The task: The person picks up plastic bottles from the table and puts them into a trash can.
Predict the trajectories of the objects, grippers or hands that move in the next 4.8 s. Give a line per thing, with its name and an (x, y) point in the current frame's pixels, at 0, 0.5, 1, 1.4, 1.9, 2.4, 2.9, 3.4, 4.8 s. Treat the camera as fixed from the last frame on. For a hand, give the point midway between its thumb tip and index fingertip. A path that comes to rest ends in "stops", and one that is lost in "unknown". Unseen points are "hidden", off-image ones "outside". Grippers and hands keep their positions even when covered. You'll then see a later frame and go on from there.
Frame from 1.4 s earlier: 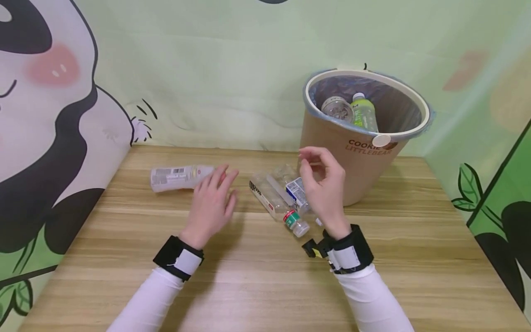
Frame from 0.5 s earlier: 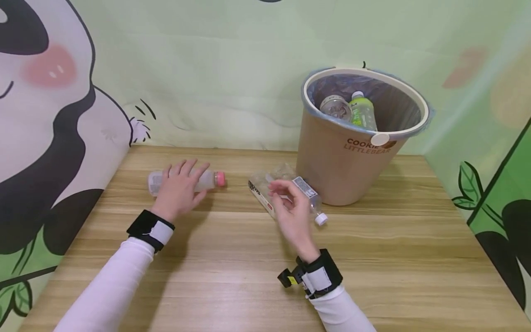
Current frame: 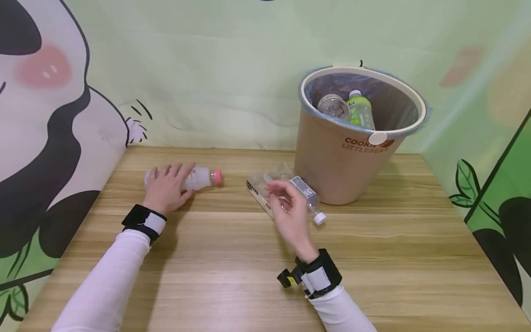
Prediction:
white bottle with pink cap: (184, 179) (184, 178) (196, 172) (224, 172) (243, 182) (252, 186) (259, 187) (258, 188) (275, 161)
left hand: (198, 177) (196, 177) (203, 171) (227, 167) (242, 175) (248, 177) (247, 180) (245, 180) (243, 173)
right hand: (266, 190) (267, 189) (268, 189) (270, 188) (269, 187) (263, 183) (262, 183) (261, 183) (274, 160)

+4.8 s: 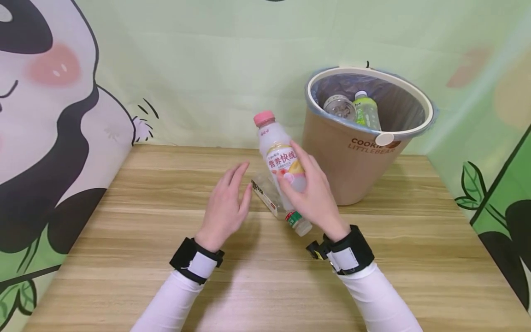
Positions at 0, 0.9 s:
white bottle with pink cap: (281, 160) (363, 63)
right hand: (280, 160) (355, 69)

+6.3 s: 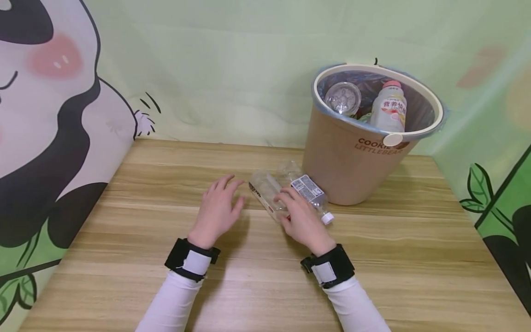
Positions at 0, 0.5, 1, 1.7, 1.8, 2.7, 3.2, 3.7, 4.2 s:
clear bottle with white label and green neck band: (275, 199) (269, 210) (266, 210) (267, 200) (267, 198) (266, 207) (283, 192) (301, 165) (364, 84)
left hand: (243, 187) (239, 185) (238, 184) (241, 173) (240, 169) (244, 169) (244, 168) (257, 165) (260, 166)
right hand: (273, 205) (271, 209) (259, 206) (262, 195) (262, 193) (262, 193) (279, 179) (298, 153) (358, 83)

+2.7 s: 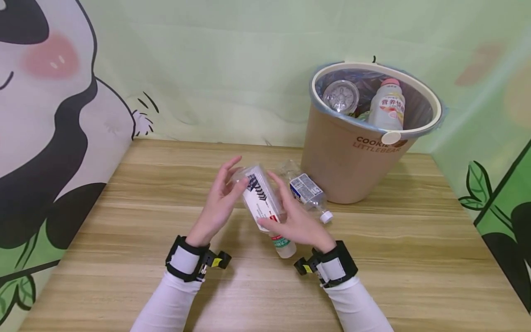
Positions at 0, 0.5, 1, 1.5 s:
clear bottle with white label and green neck band: (265, 207) (282, 191) (299, 164) (361, 83)
left hand: (243, 168) (242, 167) (255, 165) (258, 165)
right hand: (261, 193) (277, 178) (296, 152) (355, 82)

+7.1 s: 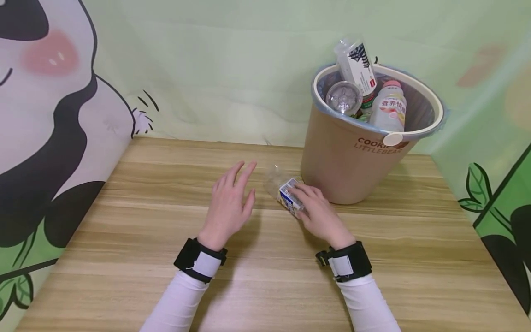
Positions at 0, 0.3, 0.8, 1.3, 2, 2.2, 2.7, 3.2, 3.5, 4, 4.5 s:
clear bottle with blue and white label: (291, 195) (285, 198) (285, 199) (278, 190) (276, 189) (278, 189) (280, 188) (289, 185) (294, 182) (308, 166) (359, 109)
left hand: (252, 176) (252, 176) (250, 176) (244, 168) (251, 170) (256, 171) (251, 168) (257, 172) (260, 174) (267, 175) unknown
right hand: (288, 197) (284, 200) (285, 198) (280, 192) (277, 192) (278, 192) (279, 188) (288, 179) (293, 175) (308, 161) (356, 111)

